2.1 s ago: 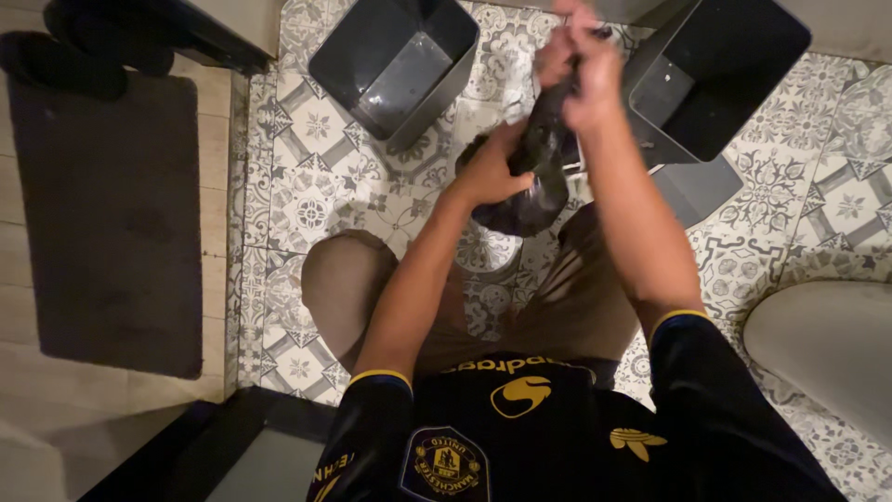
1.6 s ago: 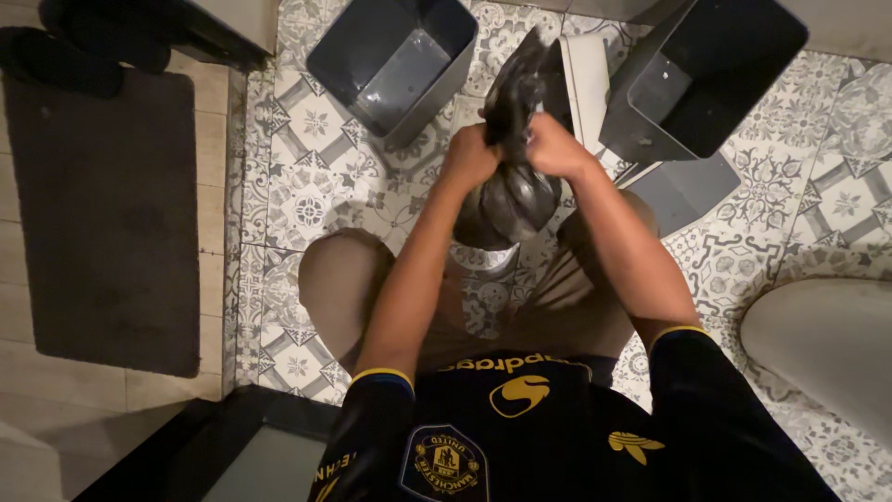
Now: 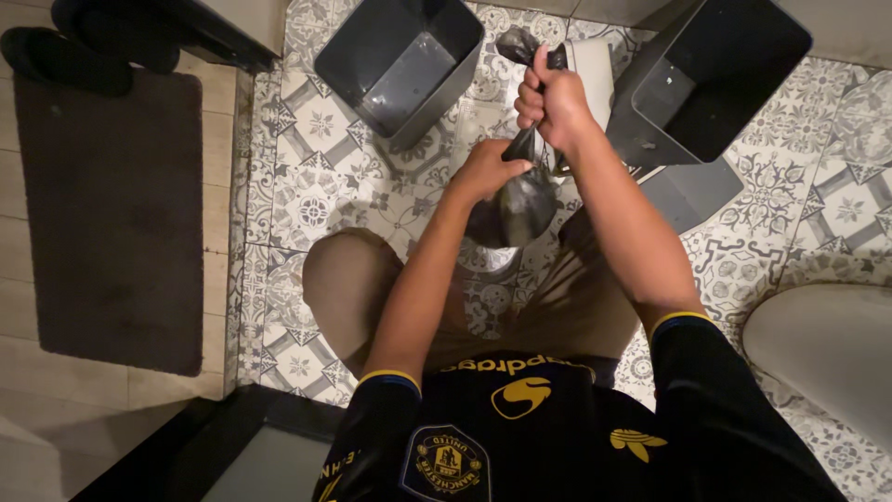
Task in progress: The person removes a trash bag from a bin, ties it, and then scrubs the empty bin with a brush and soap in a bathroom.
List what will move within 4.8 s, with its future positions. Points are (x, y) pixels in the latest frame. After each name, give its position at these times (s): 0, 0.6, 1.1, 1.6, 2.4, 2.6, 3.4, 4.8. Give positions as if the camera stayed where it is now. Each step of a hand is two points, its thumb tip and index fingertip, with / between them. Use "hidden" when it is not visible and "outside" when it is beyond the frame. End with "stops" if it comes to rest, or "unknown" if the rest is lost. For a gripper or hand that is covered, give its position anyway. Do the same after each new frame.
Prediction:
black trash bag: (513, 202) (509, 178) (529, 157) (528, 165) (512, 180) (480, 170) (487, 137) (538, 98)
left hand: (526, 165)/(516, 162) (521, 136)/(508, 116) (537, 134)/(534, 117) (530, 125)/(513, 124) (514, 145)/(534, 140) (498, 120)/(518, 104) (501, 61)/(490, 44) (563, 45)/(579, 4)
right hand: (544, 46)/(539, 85) (512, 103)/(520, 87) (537, 51)/(533, 71) (524, 66)/(533, 67) (480, 91)/(484, 91) (514, 99)/(510, 84) (519, 87)/(525, 80) (581, 25)/(594, 20)

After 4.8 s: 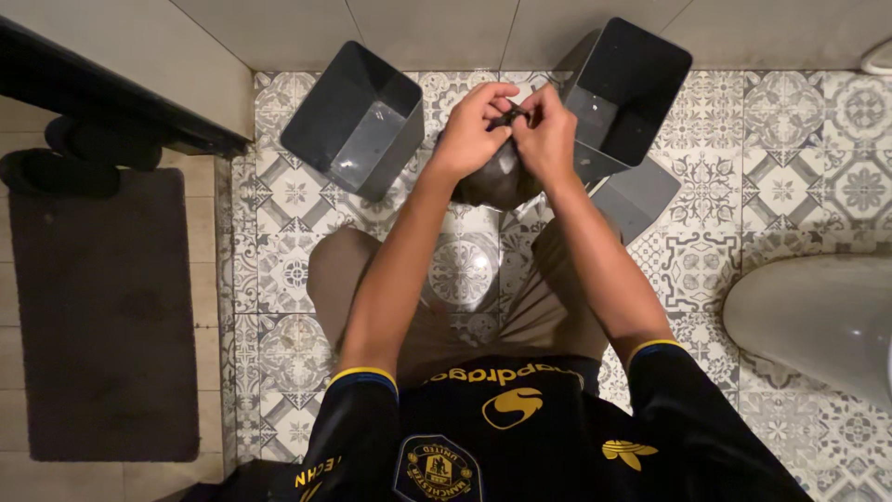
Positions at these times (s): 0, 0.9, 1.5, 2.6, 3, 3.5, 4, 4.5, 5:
black trash bag: (493, 173) (502, 178) (501, 171) (508, 184) (415, 216) (313, 253) (272, 245) (353, 118) (353, 118)
dark gray rectangular bin: (354, 119) (354, 119) (354, 119) (354, 119) (354, 119) (354, 119) (354, 119) (339, 141) (367, 111)
dark gray rectangular bin with white logo: (622, 95) (622, 95) (622, 95) (622, 95) (622, 95) (622, 95) (622, 95) (622, 95) (573, 107)
left hand: (506, 130)/(513, 99) (498, 131)/(502, 117) (506, 142)/(503, 135) (500, 140)/(490, 143) (384, 150)/(374, 167) (252, 248)/(253, 261) (272, 254)/(242, 256) (317, 185)/(280, 175) (338, 168)/(297, 157)
right hand: (519, 114)/(528, 109) (516, 132)/(515, 108) (521, 114)/(522, 118) (523, 114)/(529, 95) (450, 175)/(444, 177) (344, 258)/(354, 263) (299, 270)/(320, 247) (370, 205)/(398, 192) (546, 172)/(577, 159)

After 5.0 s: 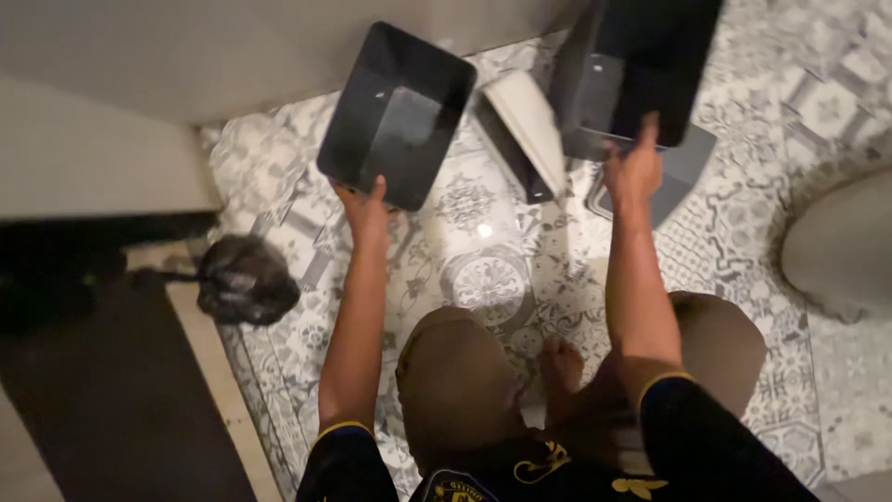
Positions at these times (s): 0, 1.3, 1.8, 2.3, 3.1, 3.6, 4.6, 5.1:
dark gray rectangular bin: (397, 116) outside stops
dark gray rectangular bin with white logo: (638, 67) (785, 30) outside outside outside outside outside outside
left hand: (383, 183)/(336, 179) (677, 65)/(681, 57) (698, 15)/outside (653, 40)/(663, 12) (671, 27)/outside outside outside outside
right hand: (606, 143)/(640, 122) (817, 68)/(824, 62) unknown

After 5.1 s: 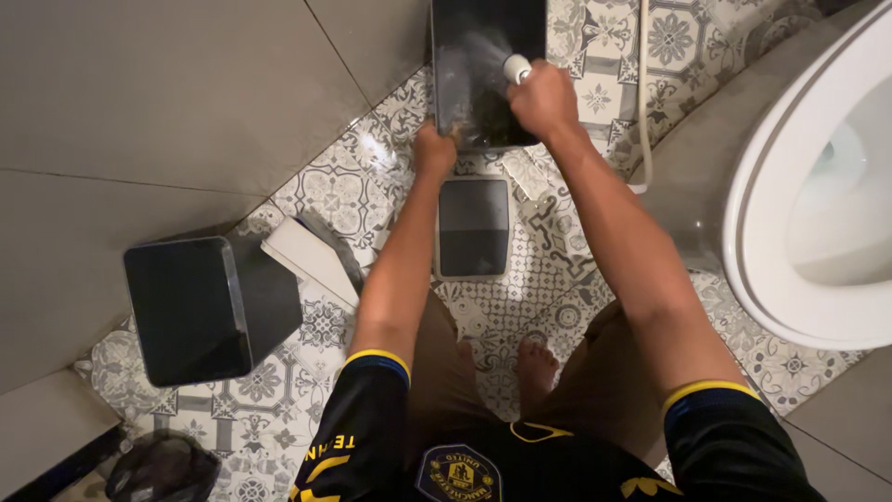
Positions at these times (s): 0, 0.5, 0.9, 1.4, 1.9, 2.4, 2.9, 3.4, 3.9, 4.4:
dark gray rectangular bin with white logo: (488, 70) (492, 78) (492, 78) (493, 77) (498, 82) (506, 91) (514, 95) (510, 93) (503, 76) (491, 79)
white bidet sprayer with hose: (519, 70) (524, 49) (524, 68) (519, 75) (586, 89) (517, 209) (468, 245) (476, 311) stops
left hand: (449, 134)/(444, 127) (442, 140)/(440, 128) (442, 138)/(438, 126) (445, 136)/(441, 126) (442, 124)/(440, 116) (433, 121)/(438, 86) (430, 116)/(432, 91) (446, 113)/(449, 90) (443, 80)/(412, 67) (497, 74)/(493, 45)
right hand: (516, 86)/(527, 84) (519, 67)/(535, 62) (521, 85)/(529, 84) (520, 86)/(526, 85) (562, 96)/(582, 101) (500, 218)/(532, 207) (483, 257)/(501, 219) (480, 180)/(488, 162) (588, 51)/(585, 53) (583, 65)/(581, 65)

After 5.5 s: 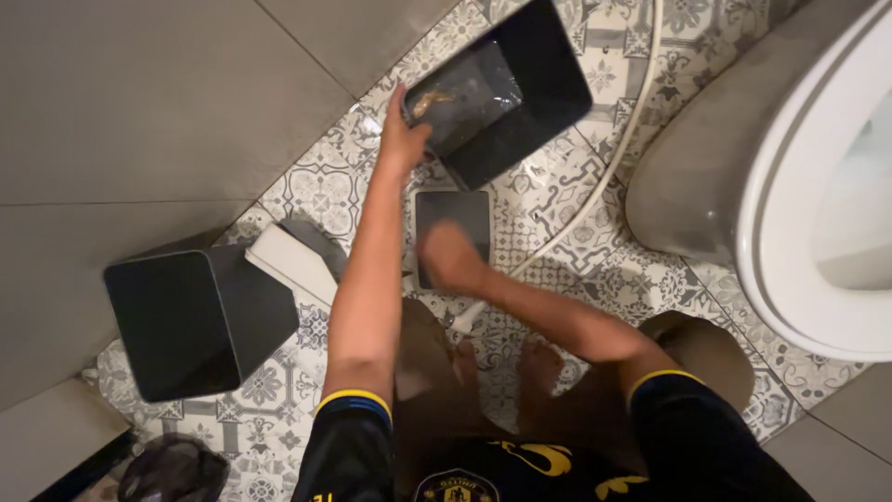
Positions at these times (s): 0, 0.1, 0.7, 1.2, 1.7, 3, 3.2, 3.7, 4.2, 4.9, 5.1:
dark gray rectangular bin with white logo: (495, 95) (501, 98) (466, 101) (477, 111) (480, 118) (495, 105) (486, 100) (478, 101) (484, 117) (452, 102) (436, 106)
white bidet sprayer with hose: (467, 318) (450, 310) (455, 320) (484, 185) (481, 128) (521, 134) (537, 98) (479, 100) (470, 126) (508, 109) (537, 163)
left hand: (425, 125)/(402, 81) (428, 126)/(406, 81) (389, 133)/(372, 90) (402, 125)/(381, 89) (409, 132)/(390, 89) (424, 131)/(401, 69) (423, 122)/(392, 70) (407, 125)/(385, 84) (413, 119)/(397, 75) (398, 118)/(362, 83) (371, 123)/(343, 89)
right hand: (431, 262)/(434, 258) (432, 316)/(422, 298) (461, 332)/(439, 316) (496, 184)/(493, 172) (496, 88)/(497, 117) (517, 110)/(529, 131) (536, 80)/(545, 96) (499, 66)/(486, 89) (476, 94)/(486, 112) (501, 95)/(515, 96) (516, 157)/(549, 144)

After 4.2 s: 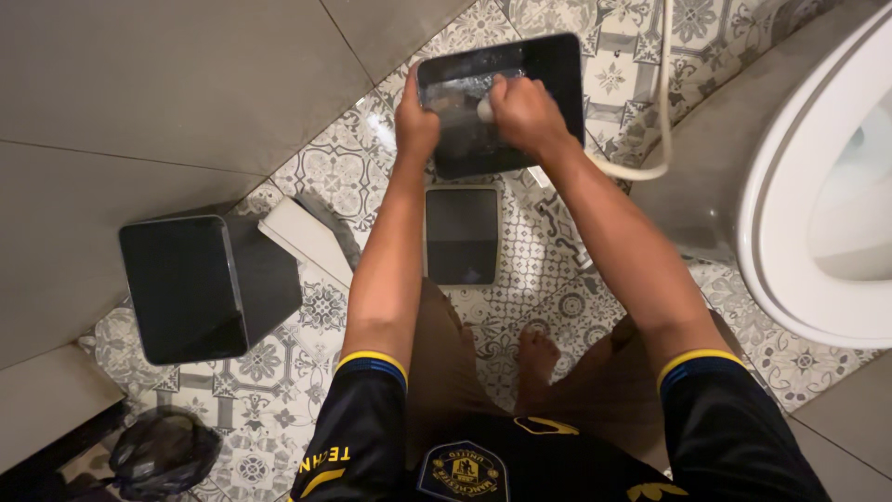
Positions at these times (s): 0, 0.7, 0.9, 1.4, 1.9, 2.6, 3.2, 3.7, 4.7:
dark gray rectangular bin with white logo: (499, 106) (469, 90) (453, 93) (476, 104) (473, 85) (468, 87) (487, 88) (465, 94) (468, 92)
white bidet sprayer with hose: (489, 107) (527, 93) (550, 151) (491, 218) (467, 221) (467, 221) (467, 221) (458, 220) (469, 155)
flat gray bin lid: (461, 236) (461, 236) (461, 236) (449, 248) (437, 257) stops
left hand: (429, 105)/(416, 60) (415, 103)/(381, 67) (388, 106)/(362, 71) (409, 114)/(389, 57) (472, 69)/(432, 33) (454, 70)/(429, 39) (428, 93)/(398, 89) (412, 132)/(398, 101) (426, 123)/(383, 94)
right hand: (496, 78)/(503, 97) (520, 79)/(532, 83) (530, 144)/(562, 134) (474, 205)/(510, 181) (485, 130)/(497, 146) (575, 108)/(557, 96) (440, 145)/(451, 153) (466, 239)/(461, 212) (470, 178)/(484, 154)

